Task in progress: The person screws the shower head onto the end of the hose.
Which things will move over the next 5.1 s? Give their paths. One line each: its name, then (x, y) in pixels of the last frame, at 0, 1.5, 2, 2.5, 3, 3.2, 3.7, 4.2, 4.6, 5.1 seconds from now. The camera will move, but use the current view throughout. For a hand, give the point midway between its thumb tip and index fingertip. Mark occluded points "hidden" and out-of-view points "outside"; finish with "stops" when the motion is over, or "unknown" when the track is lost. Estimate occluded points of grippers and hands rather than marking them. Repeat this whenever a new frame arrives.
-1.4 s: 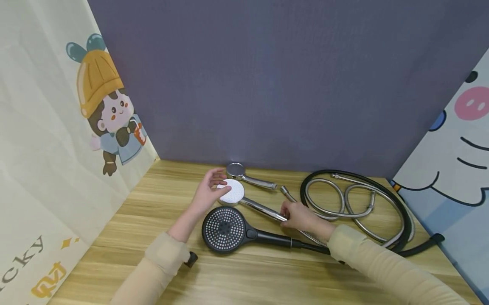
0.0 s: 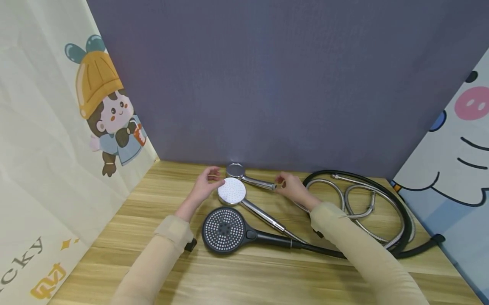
small chrome shower head: (248, 178) (251, 179) (257, 178) (265, 178) (273, 180) (273, 178) (275, 170) (272, 172) (263, 175) (258, 173)
left hand: (223, 175) (229, 178) (241, 182) (257, 186) (265, 193) (268, 195) (273, 198) (276, 197) (274, 194) (269, 188)
right hand: (276, 186) (274, 184) (278, 175) (285, 169) (290, 168) (294, 167) (304, 169) (305, 182) (299, 193) (290, 200)

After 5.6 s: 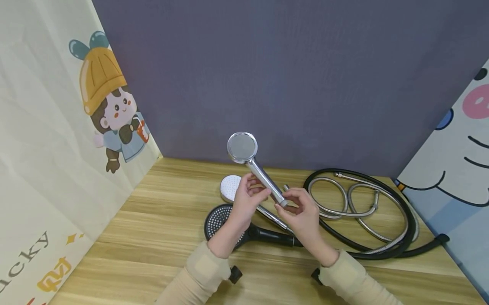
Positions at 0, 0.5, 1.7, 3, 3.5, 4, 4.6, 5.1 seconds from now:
small chrome shower head: (254, 167) (252, 168) (246, 171) (244, 177) (243, 178) (241, 179) stops
left hand: (267, 183) (263, 182) (256, 182) (252, 191) (251, 192) stops
right hand: (282, 203) (275, 206) (284, 200) (294, 192) (294, 196) (295, 196) (296, 195) (299, 197)

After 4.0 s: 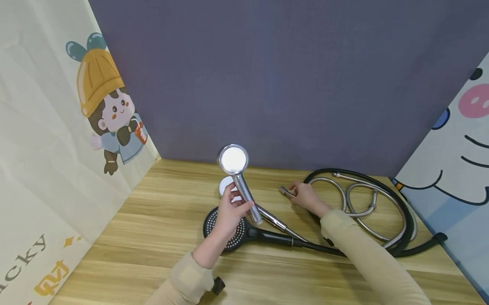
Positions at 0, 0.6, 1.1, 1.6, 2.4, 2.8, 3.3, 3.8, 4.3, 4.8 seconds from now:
small chrome shower head: (239, 180) (239, 180) (237, 179) (235, 178) (236, 172) (236, 168) (235, 169) stops
left hand: (248, 193) (248, 193) (247, 193) (246, 191) (248, 185) (249, 180) stops
right hand: (294, 196) (294, 195) (298, 197) (301, 197) (302, 198) (297, 205) (292, 209) (288, 208) stops

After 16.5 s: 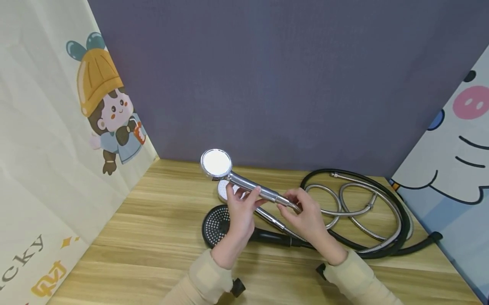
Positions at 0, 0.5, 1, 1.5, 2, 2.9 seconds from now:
small chrome shower head: (235, 178) (236, 178) (236, 178) (239, 177) (247, 169) (257, 171)
left hand: (253, 183) (257, 184) (258, 184) (263, 189) (260, 192) (240, 204)
right hand: (284, 203) (287, 202) (286, 200) (289, 196) (292, 186) (292, 179)

